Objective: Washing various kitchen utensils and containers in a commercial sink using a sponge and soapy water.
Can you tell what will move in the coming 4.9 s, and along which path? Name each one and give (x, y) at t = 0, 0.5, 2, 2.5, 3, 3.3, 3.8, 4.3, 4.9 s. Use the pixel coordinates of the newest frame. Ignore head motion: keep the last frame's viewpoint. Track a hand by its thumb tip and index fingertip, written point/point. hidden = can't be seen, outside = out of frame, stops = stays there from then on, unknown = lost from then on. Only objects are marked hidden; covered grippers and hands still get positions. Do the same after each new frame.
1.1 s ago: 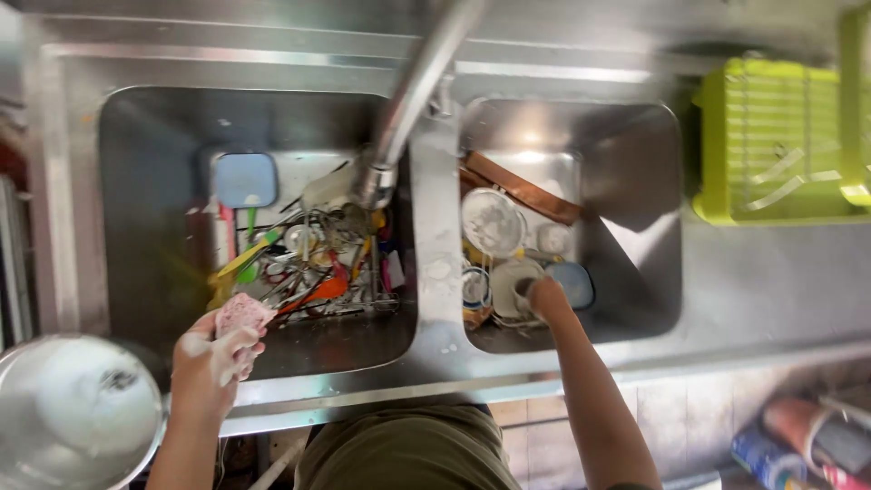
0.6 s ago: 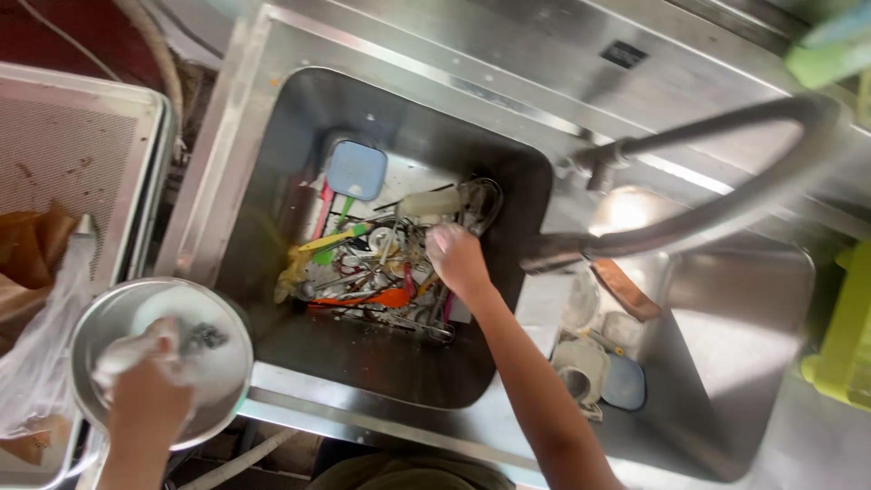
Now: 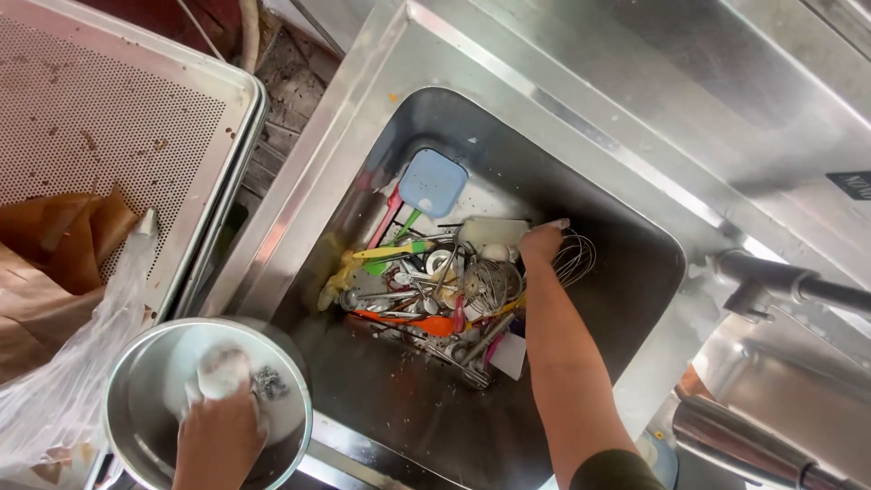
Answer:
pink soapy sponge: (223, 372) (233, 384) (508, 451) (477, 431) (494, 379) (494, 400) (487, 398) (518, 385) (439, 400)
small metal cup: (555, 227) (520, 259) (513, 426) (510, 402) (547, 454) (513, 428) (503, 407) (549, 416) (674, 460)
left hand: (259, 409)/(242, 359) (254, 403)/(238, 384) outside/(552, 455) (504, 410)/(548, 414) (497, 375)/(488, 373) (524, 411)/(494, 400) (503, 431)/(504, 420) (458, 407)/(478, 407) (429, 425)/(440, 382)
right hand: (529, 229)/(567, 219) (530, 261)/(522, 258) (504, 431)/(493, 426) (506, 424)/(504, 420) (565, 476)/(556, 397) outside/(502, 382) (482, 415)/(519, 385) outside/(524, 422) (636, 464)/(669, 460)

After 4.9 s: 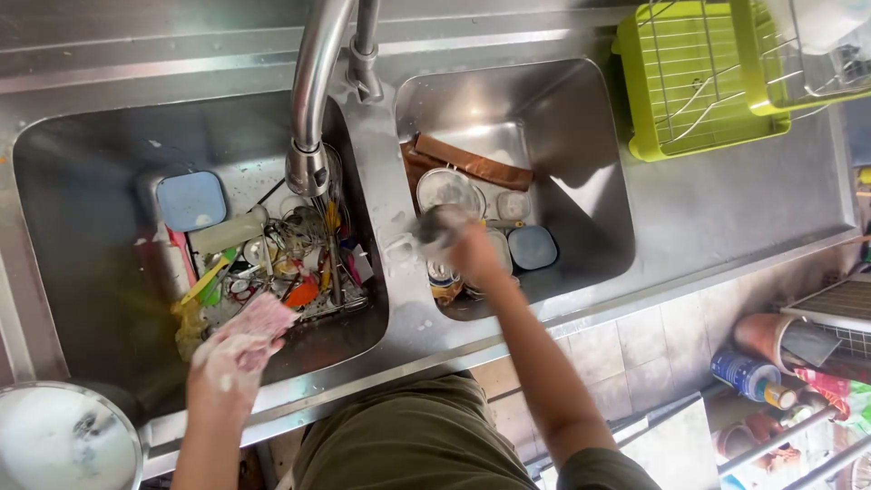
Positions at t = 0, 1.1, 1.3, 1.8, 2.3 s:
pink soapy sponge: (259, 327) (78, 437) (78, 443) (1, 479) (7, 470)
small metal cup: hidden hidden (240, 305) (230, 301) (155, 314)
left hand: (254, 346)/(257, 316) (132, 458)/(108, 445) (116, 466)/(98, 448) (20, 458)/(5, 457) (4, 468)/outside
right hand: (422, 251)/(435, 230) (266, 290)/(272, 287) (267, 304)/(262, 299) (251, 309)/(249, 306) (179, 318)/(184, 330)

